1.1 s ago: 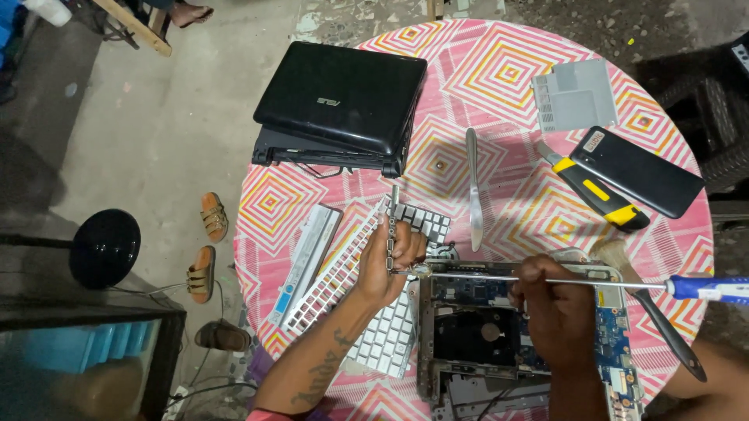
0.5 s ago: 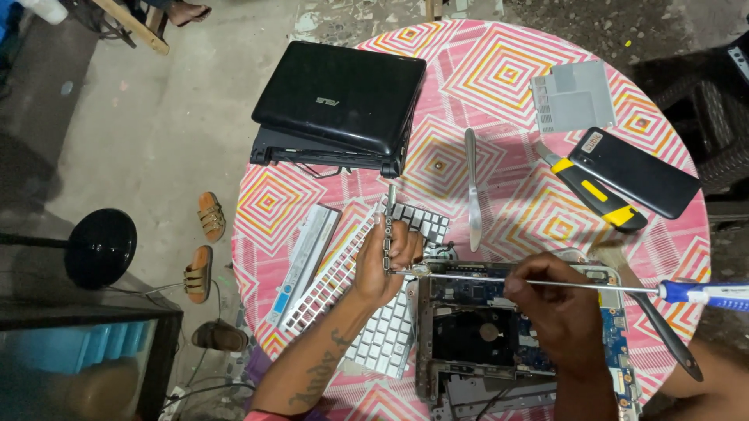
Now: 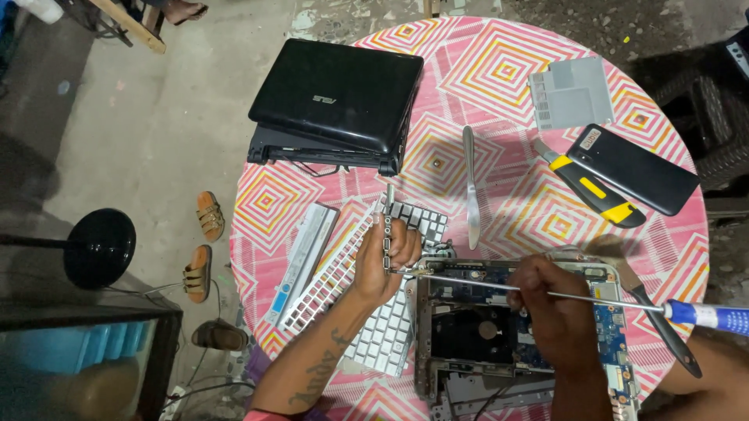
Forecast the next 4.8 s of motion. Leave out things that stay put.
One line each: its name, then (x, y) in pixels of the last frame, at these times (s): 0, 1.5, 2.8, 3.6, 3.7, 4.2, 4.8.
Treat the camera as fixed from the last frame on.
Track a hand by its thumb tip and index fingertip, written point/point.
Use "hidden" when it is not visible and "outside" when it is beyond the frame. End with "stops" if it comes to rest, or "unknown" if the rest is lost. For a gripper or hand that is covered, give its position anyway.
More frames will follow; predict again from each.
long screwdriver with blue and white handle: (589, 299) (497, 373) (556, 354) (545, 350) stops
narrow blue circuit board with metal ports: (387, 232) (375, 219) (366, 257) (415, 327) (415, 329) (423, 336) (418, 335)
left hand: (376, 215)/(393, 255) (362, 205)/(384, 236) (371, 263)/(364, 284) (424, 342)/(416, 356) (433, 340)/(419, 353) (440, 374)/(426, 346) (417, 367)/(411, 369)
right hand: (524, 271)/(515, 300) (473, 350)/(462, 338) (541, 342)/(531, 330) (537, 348)/(529, 335) stops

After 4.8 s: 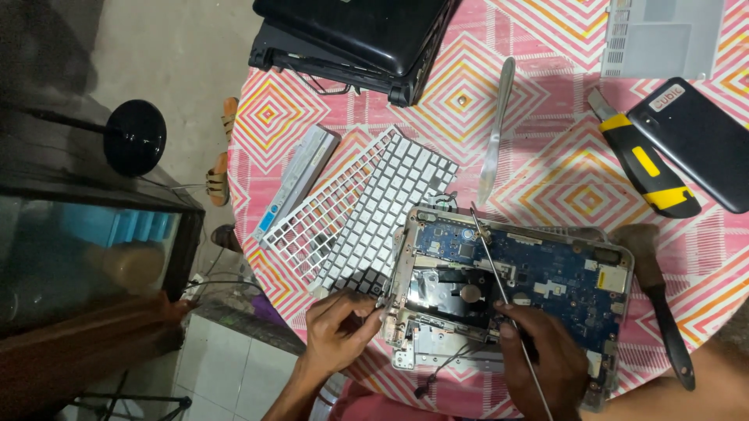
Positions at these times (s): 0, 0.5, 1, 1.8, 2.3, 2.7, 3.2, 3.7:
long screwdriver with blue and white handle: (515, 327) (514, 329) (514, 327) (515, 334) (521, 346) (521, 351) (521, 351) (513, 351)
narrow blue circuit board with metal ports: (389, 280) (390, 274) (388, 274) (377, 266) (379, 264) (398, 278) (407, 279) (409, 289)
left hand: (379, 310)/(374, 310) (377, 310)/(378, 316) (371, 310)/(369, 306) (355, 300)/(355, 290) (362, 295)/(356, 281) (388, 318)/(387, 322) (404, 320)/(401, 324) (418, 332)/(393, 331)

